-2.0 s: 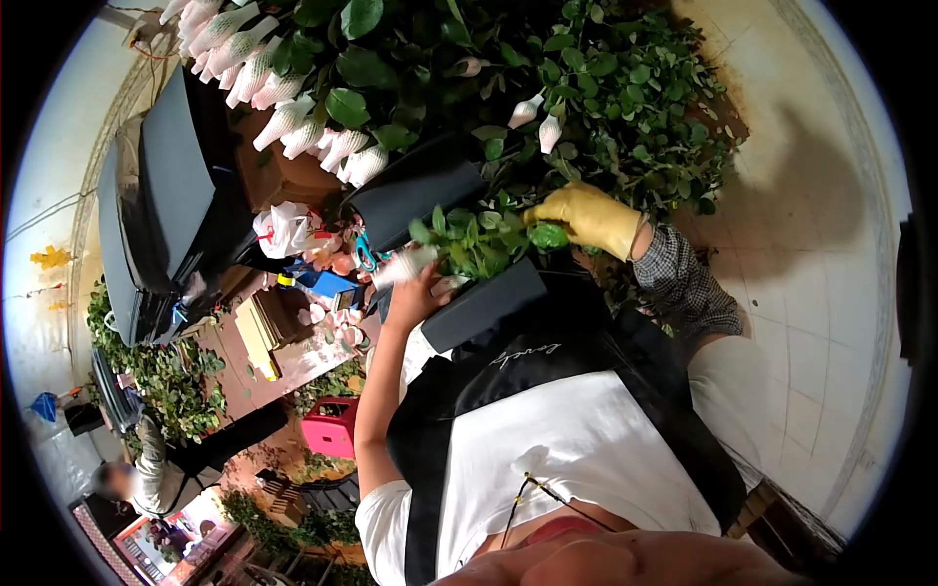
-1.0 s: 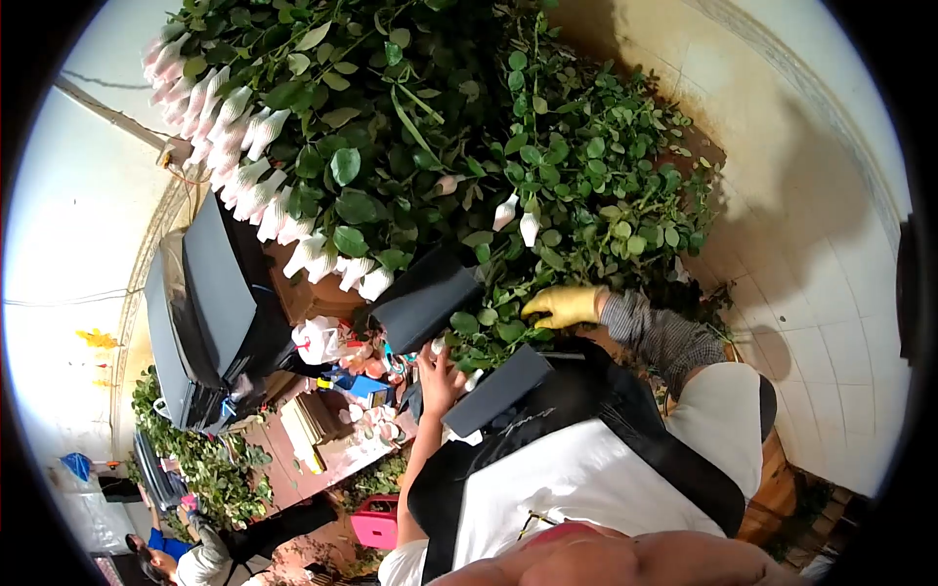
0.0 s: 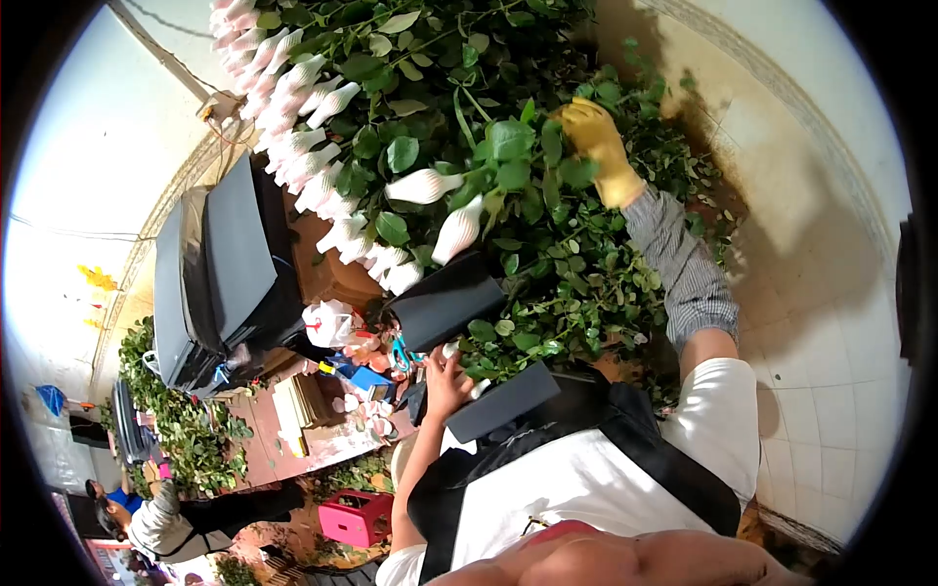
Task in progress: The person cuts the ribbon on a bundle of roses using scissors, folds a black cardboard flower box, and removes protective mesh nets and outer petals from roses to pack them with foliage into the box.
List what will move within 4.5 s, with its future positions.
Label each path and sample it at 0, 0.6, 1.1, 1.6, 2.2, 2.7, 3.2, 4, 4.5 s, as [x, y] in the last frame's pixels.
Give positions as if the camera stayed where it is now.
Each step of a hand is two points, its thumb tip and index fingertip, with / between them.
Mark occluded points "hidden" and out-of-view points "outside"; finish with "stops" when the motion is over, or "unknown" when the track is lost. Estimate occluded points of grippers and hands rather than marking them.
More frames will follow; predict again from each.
pink rose with leafy stem: [510, 343] [510, 343] [510, 343] [510, 343] [510, 343] [510, 343] [516, 341] [524, 332] [534, 337]
pink rose with leafy stem: [520, 164] [535, 183] [517, 306] [519, 308] [519, 310] [519, 310] [519, 310] [519, 310] [496, 318]
pink rose with leafy stem: [501, 164] [506, 181] [510, 198] stops
white mesh bud net: hidden [481, 387] [481, 387] [481, 387] [479, 389] [397, 404] hidden hidden hidden
white mesh bud net: hidden hidden hidden hidden [461, 377] [461, 377] [464, 375] [452, 387] [445, 395]
white mesh bud net: [459, 231] [446, 210] [454, 341] [457, 339] [452, 345] stops
white mesh bud net: [422, 186] [442, 197] [460, 206] stops
left hand: [468, 379]/[457, 351] [471, 379]/[457, 351] [473, 380]/[457, 356] [478, 375]/[466, 355] [465, 391]/[463, 399] [396, 402]/[397, 405] [466, 377]/[459, 379] [456, 364]/[453, 365] [432, 359]/[431, 369]
right hand: [562, 142]/[549, 114] [582, 192]/[563, 172] [543, 314]/[532, 305] [545, 317]/[535, 313] [502, 373]/[508, 369] [491, 377]/[489, 372] [496, 370]/[497, 360] [486, 351]/[488, 344] [460, 345]/[457, 328]

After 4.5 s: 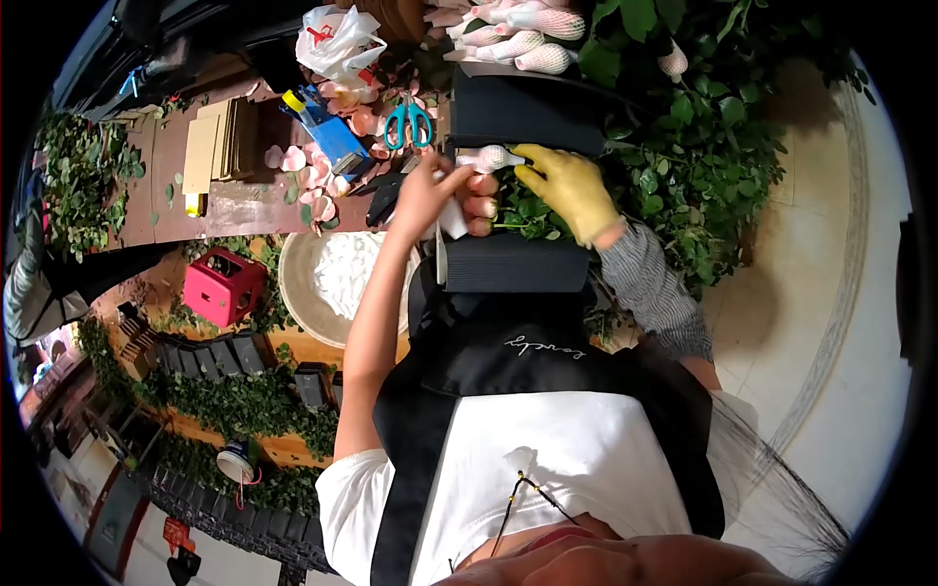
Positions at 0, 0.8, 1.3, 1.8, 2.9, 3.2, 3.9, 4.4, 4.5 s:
white mesh bud net: [451, 220] [450, 210] [372, 243] hidden hidden hidden hidden hidden hidden
white mesh bud net: [487, 158] [457, 169] [369, 245] hidden hidden hidden hidden hidden hidden
pink rose petal: hidden hidden hidden hidden hidden hidden [480, 189] [430, 167] hidden
left hand: [463, 165]/[448, 174] [464, 161]/[449, 168] [354, 244]/[349, 256] [416, 209]/[419, 203] [487, 198]/[483, 179] [479, 189]/[480, 184] [477, 201]/[479, 188] [435, 179]/[419, 180] [431, 177]/[413, 179]
right hand: [518, 175]/[522, 152] [516, 174]/[523, 159] [516, 173]/[523, 156] [508, 196]/[510, 178] [511, 200]/[518, 188] stops

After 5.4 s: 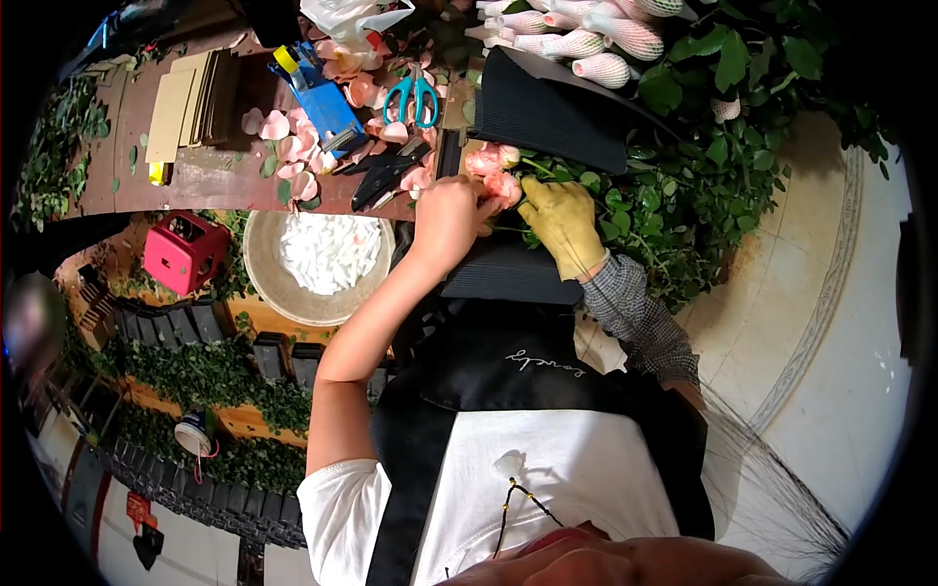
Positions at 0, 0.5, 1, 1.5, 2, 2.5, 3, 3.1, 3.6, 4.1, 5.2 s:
pink rose with leafy stem: [551, 196] [553, 197] [555, 197] [544, 195] [539, 196] [539, 199] [540, 211] stops
left hand: [497, 201]/[478, 194] [498, 195]/[492, 181] [515, 210]/[517, 196] [455, 178]/[453, 169] [450, 185]/[452, 173] [489, 225]/[495, 205] [457, 190]/[453, 170] [471, 188]/[462, 156] [485, 196]/[482, 187] [503, 187]/[485, 163] [341, 220]/[329, 209]
right hand: [524, 203]/[531, 192] [524, 201]/[531, 194] [524, 202]/[531, 194] [512, 197]/[517, 184] [503, 213]/[513, 183] [507, 212]/[508, 188] [527, 203]/[519, 173] [528, 204]/[520, 175] [530, 204]/[521, 174] [526, 198]/[523, 173] [677, 204]/[690, 167]

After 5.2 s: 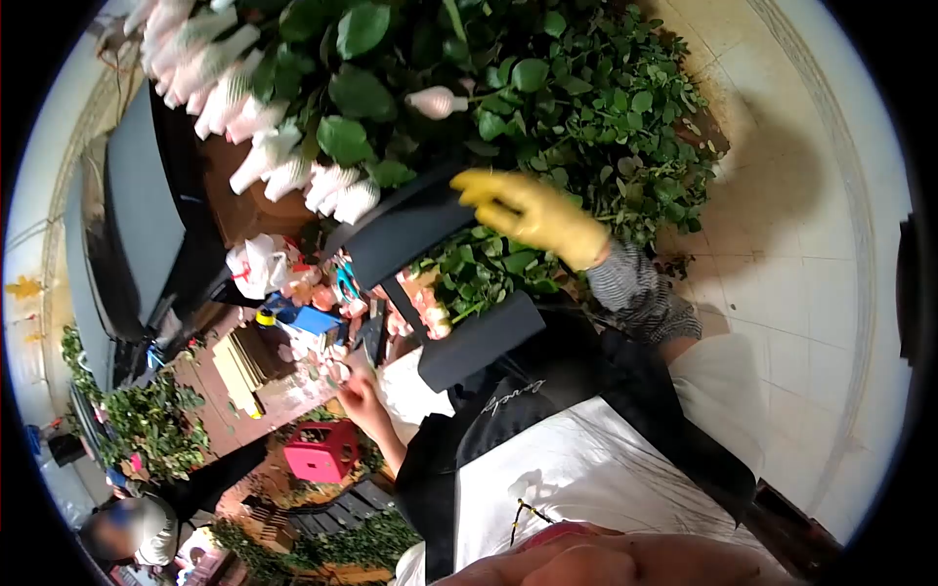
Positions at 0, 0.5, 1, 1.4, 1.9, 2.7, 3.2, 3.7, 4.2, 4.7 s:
pink rose with leafy stem: [516, 105] [525, 50] [467, 268] [501, 253] [444, 325] [453, 314] [476, 259] [456, 277] stops
white mesh bud net: [435, 103] [425, 74] [365, 333] [419, 291] [360, 336] hidden hidden hidden hidden hidden
left hand: [362, 380]/[353, 378] [394, 411]/[384, 407] [363, 341]/[349, 318] [285, 383]/[298, 373] [373, 347]/[370, 339] [409, 349]/[369, 331] [408, 310]/[389, 299] [425, 313]/[402, 302] [442, 331]/[414, 328] [428, 301]/[401, 292]
right hand: [481, 212]/[461, 178] [560, 41]/[556, 20] [533, 231]/[504, 213] [558, 228]/[529, 217] [513, 302]/[472, 301] [523, 292]/[489, 282] [532, 241]/[508, 227] [433, 305]/[431, 292] [446, 298]/[445, 283] [438, 301]/[439, 288]

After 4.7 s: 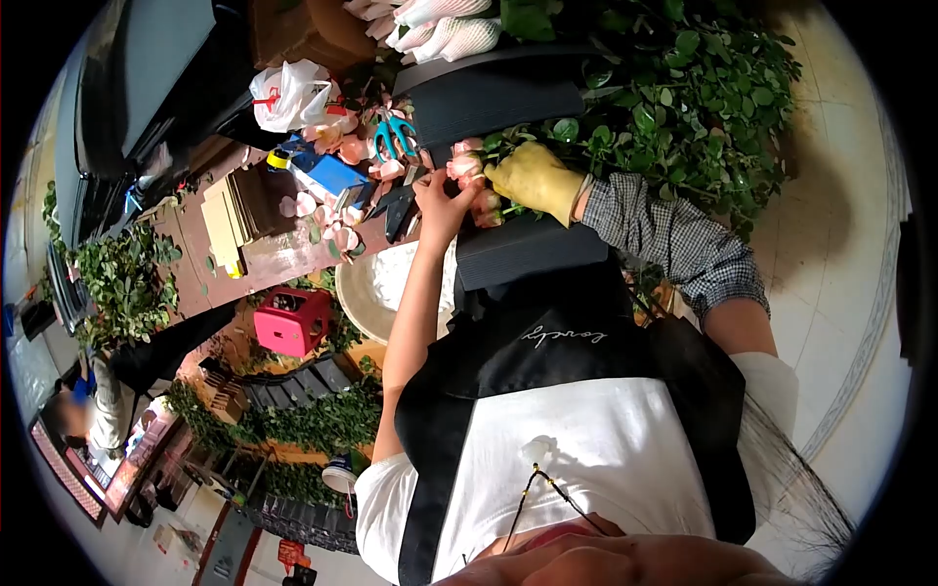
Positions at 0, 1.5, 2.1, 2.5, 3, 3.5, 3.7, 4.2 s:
left hand: [480, 185]/[450, 167] [487, 188]/[467, 170] [473, 173]/[443, 159] [482, 168]/[459, 157] [480, 179]/[459, 162] [480, 176]/[456, 166] [481, 174]/[456, 163] [465, 173]/[449, 166]
right hand: [493, 189]/[498, 175] [505, 170]/[492, 126] [500, 174]/[496, 154] [505, 158]/[490, 133] [494, 163]/[484, 146] [501, 195]/[505, 187] [503, 198]/[507, 195] [494, 211]/[500, 186]

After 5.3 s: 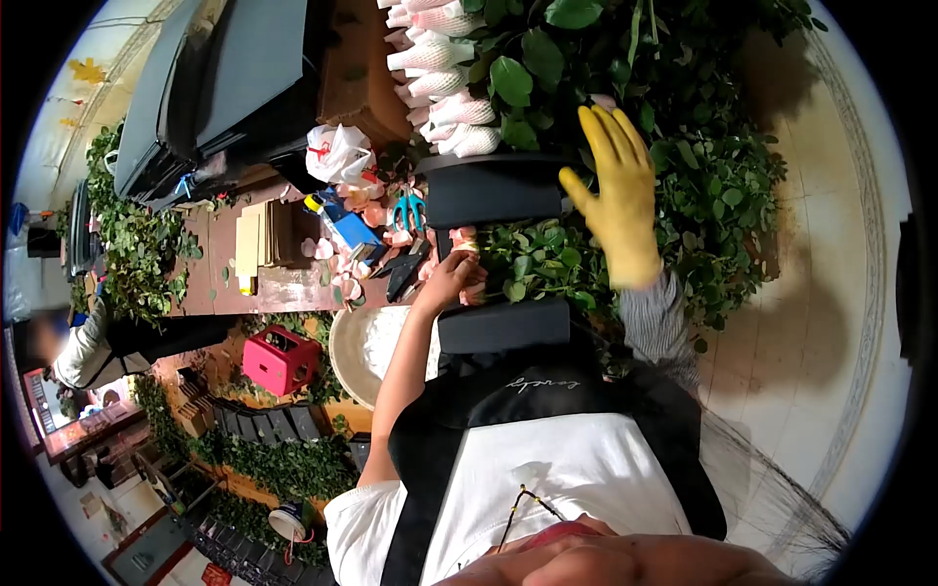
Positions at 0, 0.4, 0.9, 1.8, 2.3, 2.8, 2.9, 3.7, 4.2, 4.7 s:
black corrugated cardboard wrap: [495, 192] [511, 310] [505, 287] [496, 265] [505, 267] [513, 259] stops
small brown cardboard piece: [248, 237] [248, 237] [248, 237] [228, 242] [476, 258] [476, 249] [486, 252] [479, 260] [477, 248] [477, 248]
pink rose with leafy stem: [645, 146] [645, 146] [645, 146] [645, 146] [645, 146] [645, 146] [645, 146] [734, 221] [557, 271] [558, 280]
left hand: [471, 256]/[477, 256] [465, 255]/[473, 253] [407, 270]/[422, 265] [244, 244]/[205, 244] [470, 263]/[456, 265] [477, 279]/[471, 270] [482, 282]/[481, 272] [482, 258]/[478, 274] [481, 294]/[483, 279] [481, 294]/[482, 289]
right hand: [568, 165]/[581, 120] [648, 259]/[607, 253] [495, 292]/[475, 250] [494, 293]/[473, 247] [505, 272]/[500, 263] [494, 275]/[482, 252] [505, 281]/[487, 265] [766, 265]/[760, 241] [580, 280]/[575, 274] [753, 55]/[772, 19]

